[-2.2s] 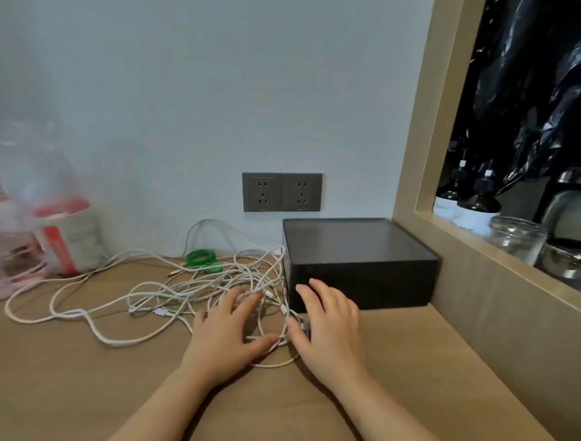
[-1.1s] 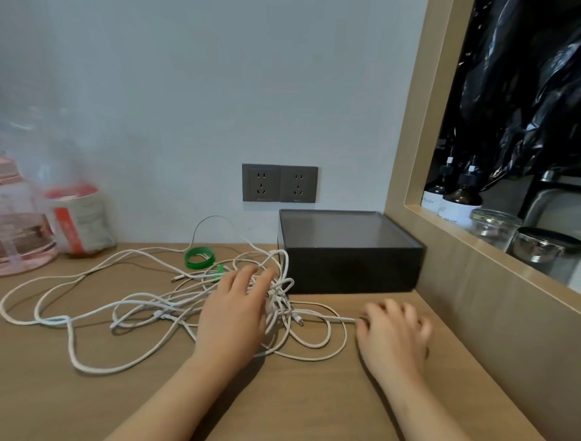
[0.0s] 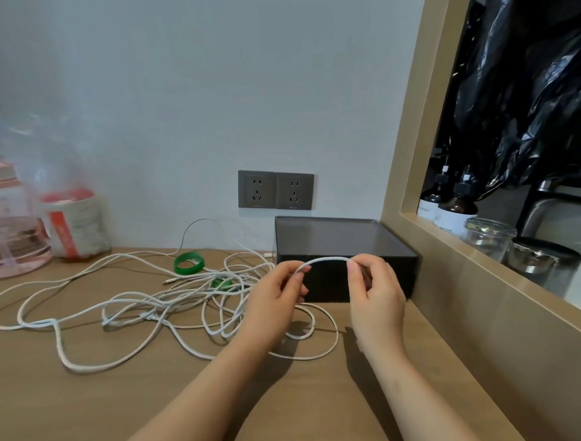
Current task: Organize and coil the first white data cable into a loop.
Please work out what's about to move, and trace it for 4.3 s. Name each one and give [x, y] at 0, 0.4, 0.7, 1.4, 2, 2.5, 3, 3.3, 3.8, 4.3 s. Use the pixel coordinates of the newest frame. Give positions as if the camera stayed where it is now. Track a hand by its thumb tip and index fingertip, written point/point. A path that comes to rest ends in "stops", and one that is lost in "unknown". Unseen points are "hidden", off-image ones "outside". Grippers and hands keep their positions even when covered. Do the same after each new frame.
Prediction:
white data cable: [322, 259] [296, 256] [297, 254] [273, 269] [309, 195] [390, 152] [390, 191] [335, 190] [295, 193] [426, 365]
left hand: [298, 271]/[309, 263] [273, 263]/[282, 256] [266, 266]/[274, 265] [272, 225]/[280, 224] [275, 164]/[281, 154] [318, 172]/[327, 171] [354, 236]/[356, 240] [328, 212]/[330, 198] [314, 165]/[322, 147] [297, 237]/[310, 227]
right hand: [350, 263]/[348, 260] [323, 256]/[326, 254] [330, 267]/[324, 268] [290, 286]/[294, 264] [335, 175]/[329, 184] [409, 130]/[398, 148] [438, 60]/[437, 63] [385, 192]/[402, 175] [338, 243]/[329, 259] [455, 179]/[428, 170]

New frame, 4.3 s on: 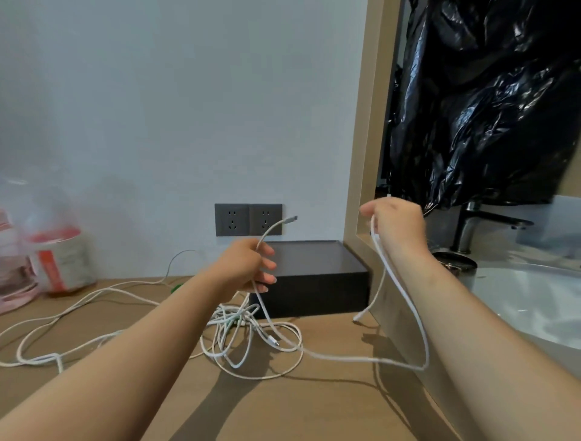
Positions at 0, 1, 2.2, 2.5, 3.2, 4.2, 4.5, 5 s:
white data cable: [363, 359] [261, 238] [288, 278] [293, 272] [288, 308] [287, 300] [270, 314] [282, 301]
left hand: [263, 263]/[273, 255] [240, 246]/[250, 244] [229, 266]/[243, 259] [241, 275]/[256, 269] [259, 280]/[272, 276] [234, 260]/[247, 264] [243, 268]/[257, 271] [223, 255]/[234, 258]
right hand: [376, 214]/[357, 207] [330, 221]/[335, 197] [310, 260]/[270, 295] [342, 257]/[328, 268] [301, 316]/[295, 308] [303, 280]/[303, 282] [264, 358]/[262, 343] [293, 309]/[291, 312]

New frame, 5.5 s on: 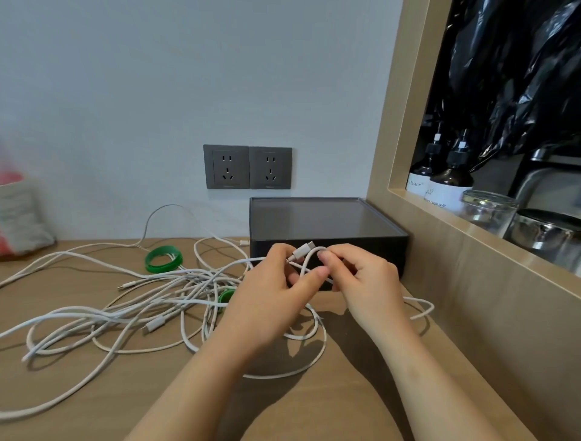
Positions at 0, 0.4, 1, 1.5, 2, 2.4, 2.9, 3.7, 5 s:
white data cable: [310, 255] [302, 254] [300, 236] [283, 251] [254, 272] [258, 277] [297, 276] [292, 237] [259, 289]
left hand: [326, 260]/[311, 256] [277, 247]/[289, 253] [254, 231]/[271, 242] [269, 239]/[285, 251] [214, 225]/[229, 229] [235, 224]/[245, 239] [311, 250]/[297, 263] [280, 245]/[288, 256] [252, 234]/[272, 247]
right hand: [321, 251]/[312, 251] [308, 279]/[313, 287] [317, 251]/[315, 253] [273, 290]/[265, 287] [290, 297]/[298, 307] [304, 309]/[304, 318] [301, 276]/[312, 273] [331, 246]/[333, 243] [273, 302]/[251, 279]

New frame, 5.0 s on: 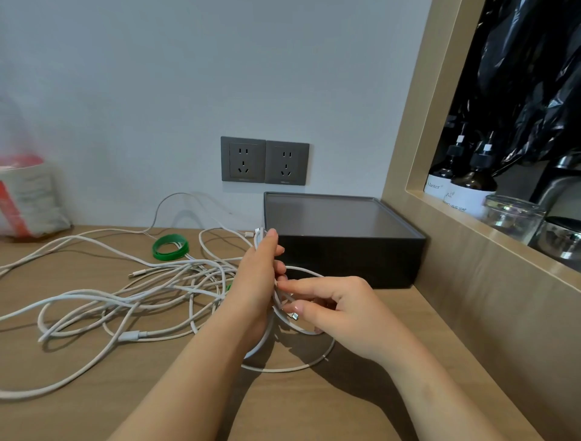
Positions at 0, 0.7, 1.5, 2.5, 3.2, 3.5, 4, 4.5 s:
white data cable: [274, 284] [269, 274] [311, 268] [307, 249] [280, 242] [274, 241] [268, 271] [235, 260]
left hand: [269, 228]/[287, 242] [240, 216]/[269, 225] [336, 283]/[326, 284] [318, 258]/[311, 278] [309, 237]/[292, 255] [295, 217]/[293, 244] [261, 220]/[278, 231] [224, 212]/[235, 221]
right hand: [288, 298]/[268, 273] [336, 269]/[343, 276] [365, 244]/[369, 227] [367, 241]/[363, 231] [346, 245]/[339, 261] [296, 278]/[290, 283] [277, 297]/[262, 268] [299, 295]/[299, 322]

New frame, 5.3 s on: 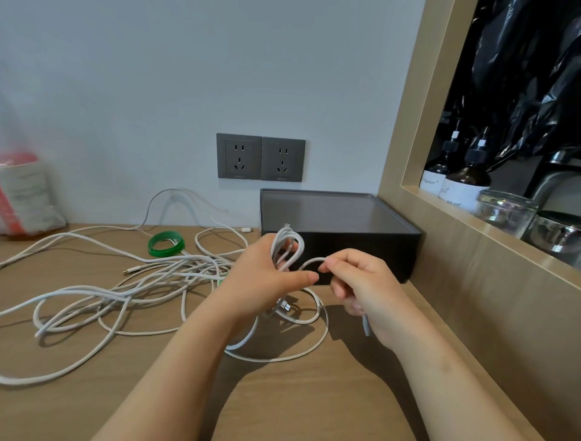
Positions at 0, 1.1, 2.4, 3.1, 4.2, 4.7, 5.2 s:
white data cable: [288, 253] [270, 239] [267, 261] [187, 203] [134, 231] [144, 232] [143, 232]
left hand: [319, 272]/[303, 254] [286, 234]/[284, 244] [259, 221]/[278, 234] [207, 192]/[201, 211] [140, 233]/[129, 235] [151, 235]/[142, 235] [150, 235]/[143, 236]
right hand: [325, 258]/[315, 269] [335, 249]/[325, 251] [282, 278]/[285, 276] [281, 275]/[280, 278] [174, 241]/[179, 244] [175, 223]/[179, 215] [178, 231]/[180, 243]

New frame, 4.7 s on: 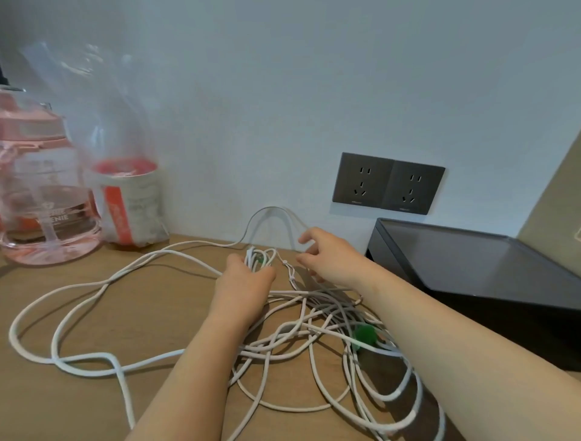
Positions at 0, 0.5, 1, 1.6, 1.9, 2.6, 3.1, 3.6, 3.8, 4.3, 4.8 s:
white data cable: [258, 261] [258, 260] [315, 254] [399, 288] [401, 294] [393, 289] [425, 309] [469, 346] [471, 344] [499, 371] [461, 338]
white cable tie: [292, 275] [298, 281] [433, 225] [464, 348] [467, 339] [466, 345] [496, 324] [502, 328] [510, 337] [541, 331] [529, 357]
left hand: [268, 265]/[254, 262] [266, 265]/[257, 264] [320, 264]/[316, 266] [443, 298]/[429, 293] [426, 296]/[426, 299] [417, 289]/[419, 292] [482, 298]/[418, 293] [458, 304]/[496, 347] [456, 300]/[486, 338] [472, 320]/[470, 348] [441, 298]/[460, 328]
right hand: [293, 254]/[291, 242] [290, 262]/[293, 276] [424, 227]/[428, 209] [460, 332]/[456, 332] [461, 331]/[462, 334] [467, 340]/[462, 348] [500, 312]/[500, 318] [481, 318]/[463, 319] [470, 322]/[454, 329] [533, 329]/[533, 353] [501, 355]/[516, 347]

